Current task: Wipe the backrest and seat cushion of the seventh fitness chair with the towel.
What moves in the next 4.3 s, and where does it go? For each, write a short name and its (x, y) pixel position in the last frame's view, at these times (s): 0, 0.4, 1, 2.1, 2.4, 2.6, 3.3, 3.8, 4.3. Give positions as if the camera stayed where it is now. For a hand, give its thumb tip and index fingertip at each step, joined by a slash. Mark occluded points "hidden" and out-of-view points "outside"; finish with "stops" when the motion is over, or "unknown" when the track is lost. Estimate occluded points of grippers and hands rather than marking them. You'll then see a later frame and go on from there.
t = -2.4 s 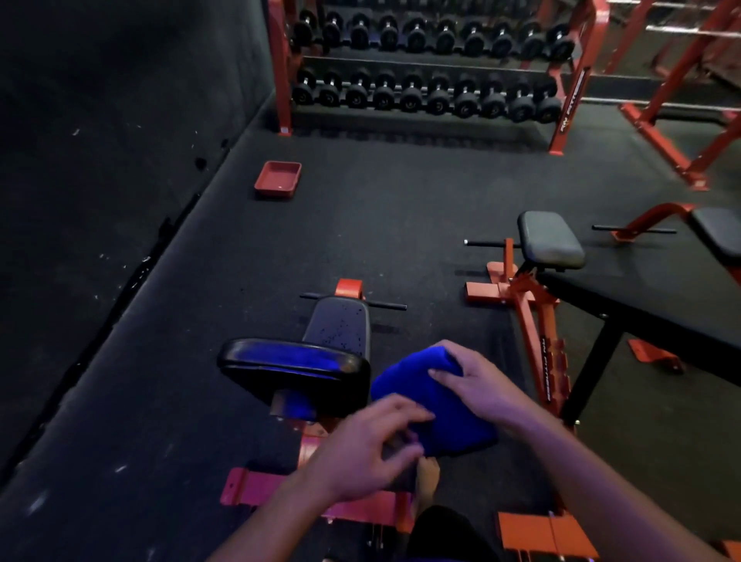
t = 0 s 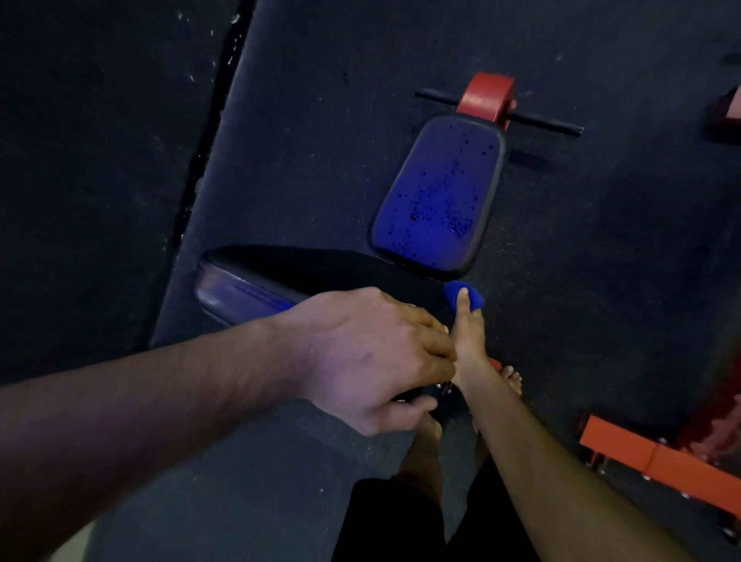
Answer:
blue towel: (463, 297) (466, 294) (446, 373) (176, 325) (172, 316) (176, 313) (155, 278) (197, 291) (144, 282)
right hand: (465, 292)/(452, 295) (461, 290)/(452, 301) (465, 323)/(447, 328) (139, 323)/(170, 292) (136, 303)/(170, 284) (139, 292)/(174, 275) (139, 237)/(173, 246) (181, 238)/(196, 243) (143, 304)/(151, 314)

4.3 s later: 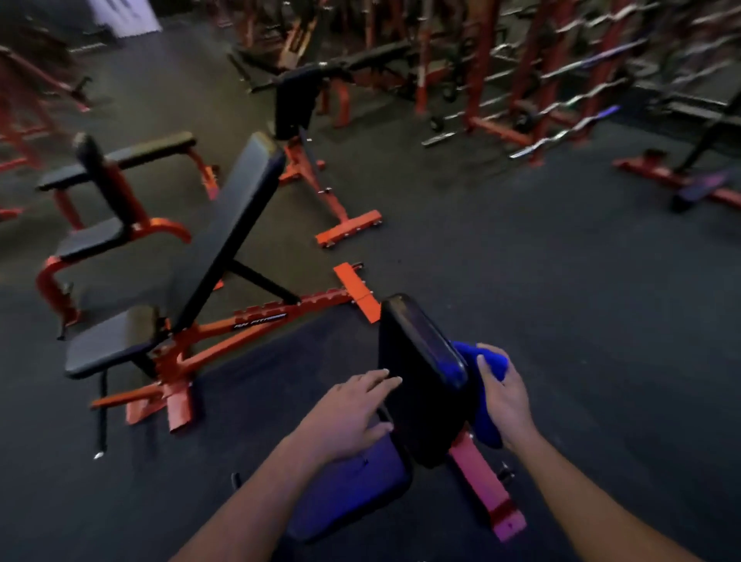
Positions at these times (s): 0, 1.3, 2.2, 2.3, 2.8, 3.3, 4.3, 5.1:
blue towel: (483, 382) (453, 427) (460, 433) (459, 424) (458, 470) (445, 467) (441, 472) (362, 394)
left hand: (391, 426)/(399, 375) (417, 361)/(452, 369) (418, 364)/(456, 370) (418, 365)/(457, 371) (441, 399)/(473, 410) (446, 400)/(471, 409) (450, 399)/(472, 407) (325, 468)/(330, 446)
right hand: (480, 363)/(475, 355) (484, 410)/(464, 415) (476, 415)/(465, 410) (479, 411)/(468, 407) (476, 453)/(461, 457) (449, 454)/(436, 460) (444, 457)/(437, 456) (355, 415)/(354, 407)

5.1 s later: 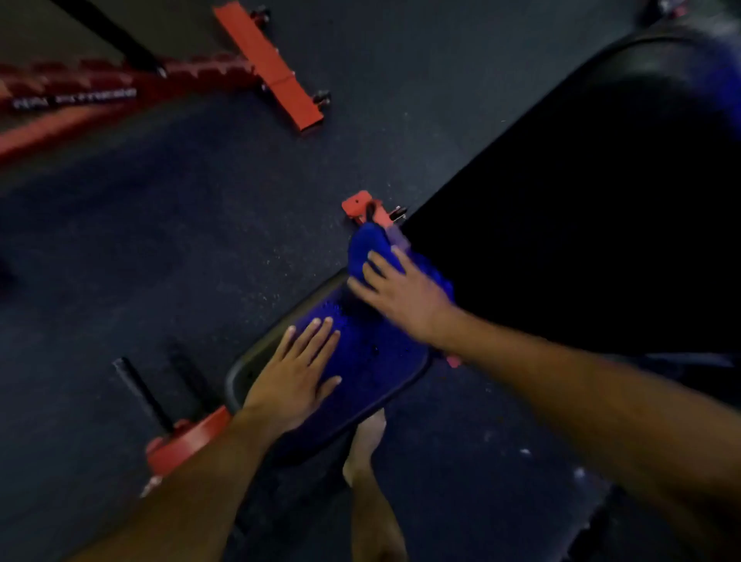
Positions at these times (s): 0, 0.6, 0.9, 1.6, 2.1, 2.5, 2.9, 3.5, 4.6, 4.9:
blue towel: (388, 261) (422, 301) (396, 262) (442, 411) (402, 394) (306, 466) (419, 379) (334, 443) (417, 359) (404, 333)
right hand: (385, 297)/(368, 280) (424, 334)/(410, 322) (395, 286)/(388, 274) (439, 405)/(441, 380) (399, 391)/(423, 382) (308, 449)/(349, 433) (426, 362)/(440, 356) (326, 434)/(367, 423) (427, 375)/(426, 329) (397, 340)/(403, 298)

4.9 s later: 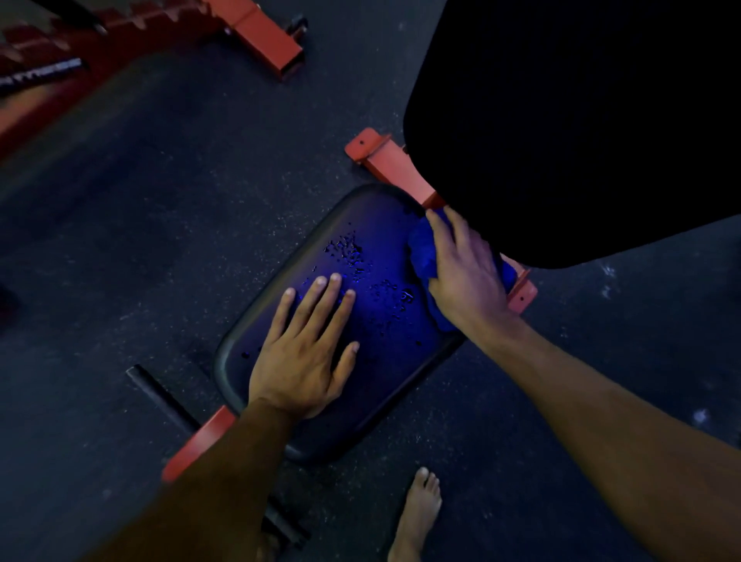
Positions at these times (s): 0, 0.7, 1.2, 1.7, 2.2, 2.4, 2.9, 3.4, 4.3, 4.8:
blue towel: (446, 264) (488, 302) (433, 250) (448, 259) (359, 200) (354, 195) (300, 237) (276, 273) (179, 418) hidden
left hand: (349, 339)/(341, 289) (348, 340)/(340, 290) (350, 342)/(342, 291) (347, 339)/(340, 290) (347, 337)/(338, 289) (346, 335)/(337, 288) (318, 346)/(298, 306) (347, 370)/(303, 346) (315, 437)/(279, 403) unknown
right hand: (437, 277)/(435, 215) (509, 324)/(484, 264) (437, 264)/(416, 207) (474, 289)/(442, 221) (336, 196)/(346, 185) (331, 191)/(348, 185) (277, 252)/(292, 256) (261, 282)/(261, 277) (130, 424)/(143, 414) unknown

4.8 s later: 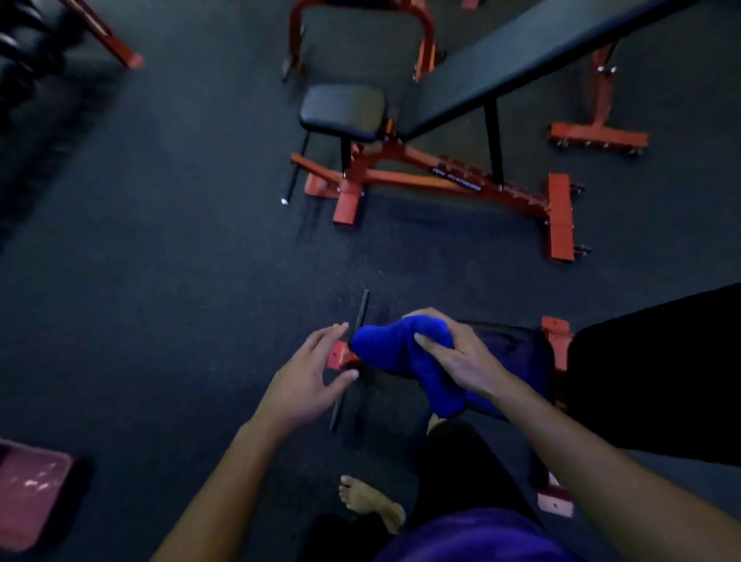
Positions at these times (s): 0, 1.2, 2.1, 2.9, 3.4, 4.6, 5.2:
blue towel: (415, 353) (205, 161) (410, 151) (429, 221) (424, 274) (425, 347) (430, 331)
left hand: (361, 372)/(349, 320) (191, 145)/(195, 133) (436, 81)/(476, 44) (472, 162)/(504, 182) (536, 229)/(557, 263) (487, 355)/(492, 383) (488, 355)/(493, 384)
right hand: (411, 333)/(400, 324) (233, 140)/(225, 134) (444, 137)/(453, 133) (467, 224)/(468, 239) (434, 291)/(433, 286) (422, 360)/(417, 363) (425, 331)/(421, 349)

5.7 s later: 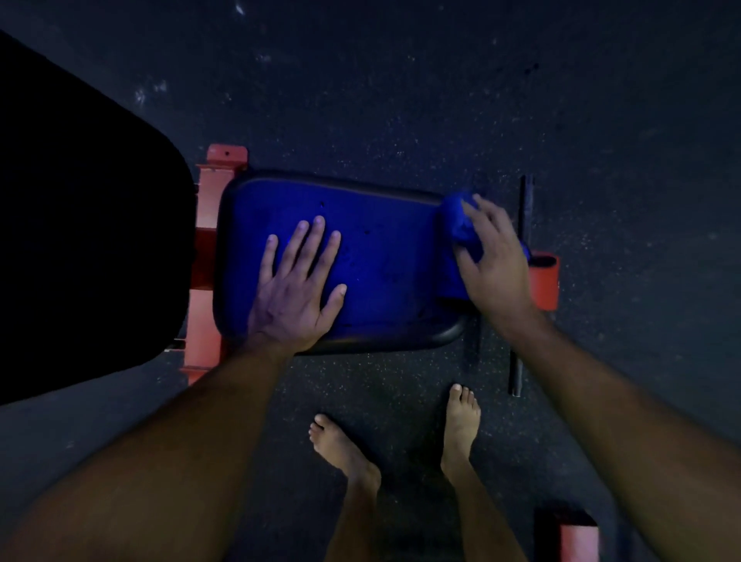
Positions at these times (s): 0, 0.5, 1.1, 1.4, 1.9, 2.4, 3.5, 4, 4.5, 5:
blue towel: (463, 246) (457, 239) (452, 227) (451, 290) (438, 226) (393, 223) (378, 268) (331, 255) (290, 298) (286, 199)
left hand: (337, 287)/(327, 234) (303, 286)/(280, 235) (302, 288)/(280, 237) (301, 287)/(280, 236) (300, 288)/(283, 238) (169, 302)/(186, 229) (144, 312)/(158, 236) (157, 306)/(160, 232) (153, 314)/(159, 236) (148, 311)/(155, 235)
right hand: (459, 248)/(460, 210) (432, 237)/(416, 191) (432, 222)/(407, 188) (414, 329)/(383, 303) (388, 254)/(362, 223) (350, 236)/(335, 198) (379, 278)/(346, 254) (326, 289)/(278, 256) (264, 349)/(221, 326) (238, 197)/(228, 167)

